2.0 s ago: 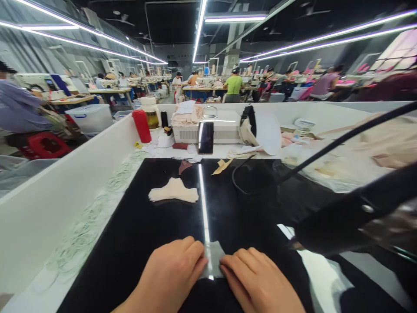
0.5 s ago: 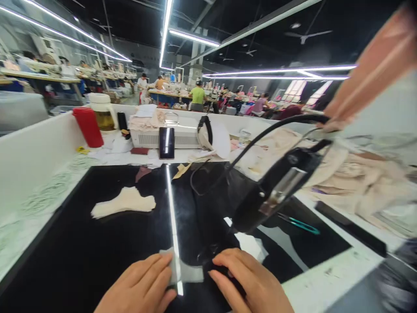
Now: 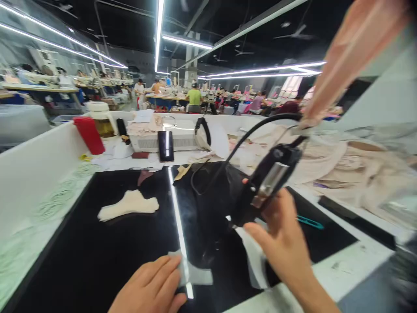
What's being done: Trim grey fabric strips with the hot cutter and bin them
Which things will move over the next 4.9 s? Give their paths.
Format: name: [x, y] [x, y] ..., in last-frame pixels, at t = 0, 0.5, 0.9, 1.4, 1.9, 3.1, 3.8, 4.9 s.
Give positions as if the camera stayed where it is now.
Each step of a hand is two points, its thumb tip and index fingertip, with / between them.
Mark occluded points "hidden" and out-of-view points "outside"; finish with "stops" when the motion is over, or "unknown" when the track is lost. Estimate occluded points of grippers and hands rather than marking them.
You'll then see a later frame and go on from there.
black hot cutter: [267, 183] [227, 192] [208, 195] [208, 195] [204, 196] [255, 225] [275, 231] [275, 232]
grey translucent fabric piece: [187, 270] [189, 273] [189, 274] [189, 274] [189, 275] [190, 271] [197, 274] [207, 280]
right hand: [240, 216]/[257, 185] [211, 209]/[217, 196] [194, 212]/[203, 191] [192, 210]/[200, 194] [187, 210]/[196, 197] [236, 243]/[233, 214] [247, 250]/[246, 219] [241, 247]/[245, 220]

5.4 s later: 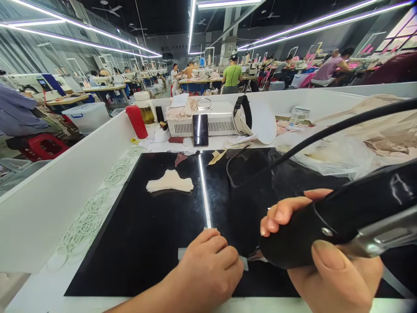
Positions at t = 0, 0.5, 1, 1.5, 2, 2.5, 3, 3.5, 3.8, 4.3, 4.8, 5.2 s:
black hot cutter: [349, 222] [356, 231] [353, 225] [264, 205] [217, 200] [218, 199] [215, 208] [241, 199] [263, 194] [257, 200] [256, 217] [245, 234]
grey translucent fabric piece: [242, 262] [243, 262] [242, 263] [206, 246] [196, 250] [199, 252] [193, 256] [207, 253] [210, 254] [211, 257] [207, 263] [202, 266]
left hand: [238, 256]/[239, 265] [240, 262]/[238, 267] [242, 268]/[240, 268] [183, 263]/[186, 249] [181, 256]/[183, 248] [185, 259]/[188, 245] [175, 249]/[186, 243] [175, 258]/[189, 265] [190, 260]/[201, 254] [204, 299]/[216, 242] [204, 305]/[216, 239] [205, 305]/[218, 244]
right hand: [316, 231]/[311, 200] [320, 241]/[312, 207] [321, 249]/[307, 205] [222, 234]/[234, 198] [187, 220]/[201, 193] [185, 219]/[199, 194] [185, 225]/[199, 198] [210, 211]/[225, 187] [229, 206]/[243, 185] [222, 218]/[234, 189] [223, 230]/[234, 199] [209, 249]/[226, 215]

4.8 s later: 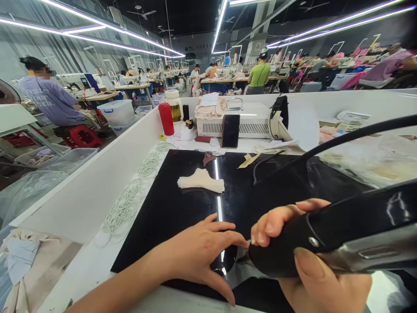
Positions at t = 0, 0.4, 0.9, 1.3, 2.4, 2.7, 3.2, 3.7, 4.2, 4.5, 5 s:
black hot cutter: [345, 235] [339, 253] [376, 216] [376, 203] [361, 214] [363, 219] [381, 249] [388, 242] [392, 211] [358, 213] [364, 231]
grey translucent fabric piece: [243, 270] [237, 271] [246, 252] [237, 239] [239, 244] [239, 245] [239, 244] [241, 241] [246, 249] stops
left hand: outside/[252, 247] outside/[255, 253] [225, 267]/[224, 260] [217, 224]/[223, 217] [252, 293]/[247, 233] [253, 293]/[249, 233] [253, 293]/[247, 236] [244, 272]/[244, 238] [236, 253]/[245, 258] [238, 264]/[247, 254] [239, 265]/[248, 252]
right hand: [297, 241]/[300, 209] [287, 260]/[293, 225] [337, 218]/[342, 192] [313, 210]/[324, 189] [306, 223]/[314, 200] [307, 227]/[315, 201] [339, 259]/[328, 216] [334, 253]/[333, 216] [329, 211]/[349, 193] [296, 223]/[309, 197] [313, 240]/[322, 210]

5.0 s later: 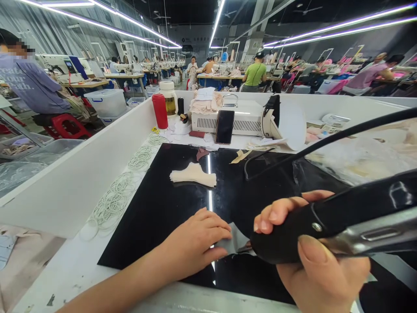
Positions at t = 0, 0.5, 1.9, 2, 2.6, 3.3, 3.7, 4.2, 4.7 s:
black hot cutter: [342, 219] [350, 210] [386, 222] [387, 221] [381, 221] [407, 221] [372, 193] outside outside
grey translucent fabric piece: [235, 241] [237, 238] [242, 238] [243, 237] [241, 239] [239, 241] [233, 238] [215, 227] [199, 178]
left hand: [227, 254]/[235, 243] [225, 264]/[236, 252] [236, 281]/[244, 255] [236, 282]/[245, 255] [234, 281]/[243, 259] [226, 256]/[237, 242] [218, 236]/[223, 230] [214, 222]/[210, 221] [194, 175]/[191, 172]
right hand: [297, 228]/[306, 201] [304, 214]/[315, 192] [337, 219]/[351, 198] [335, 221]/[347, 198] [322, 222]/[336, 203] [341, 222]/[362, 205] [357, 215]/[380, 191] [232, 227]/[226, 212] [211, 179]/[211, 180]

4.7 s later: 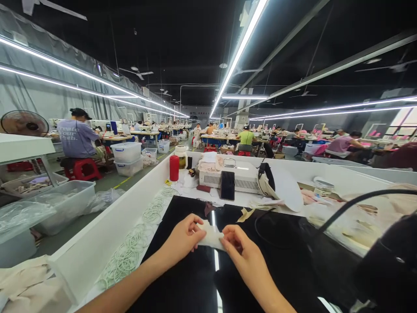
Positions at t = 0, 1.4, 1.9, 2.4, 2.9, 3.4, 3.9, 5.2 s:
left hand: [207, 232]/[203, 228] [245, 288]/[247, 289] outside outside outside outside outside outside
right hand: [222, 238]/[222, 240] outside outside outside outside unknown

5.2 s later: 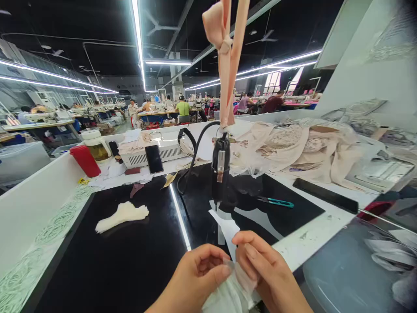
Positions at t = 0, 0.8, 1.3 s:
grey translucent fabric piece: [231, 287] [171, 281] [161, 280]
left hand: [232, 269]/[230, 266] [164, 264]/[158, 269] [159, 259]/[152, 265]
right hand: [248, 240]/[232, 246] [196, 265]/[189, 257] [182, 272]/[177, 263]

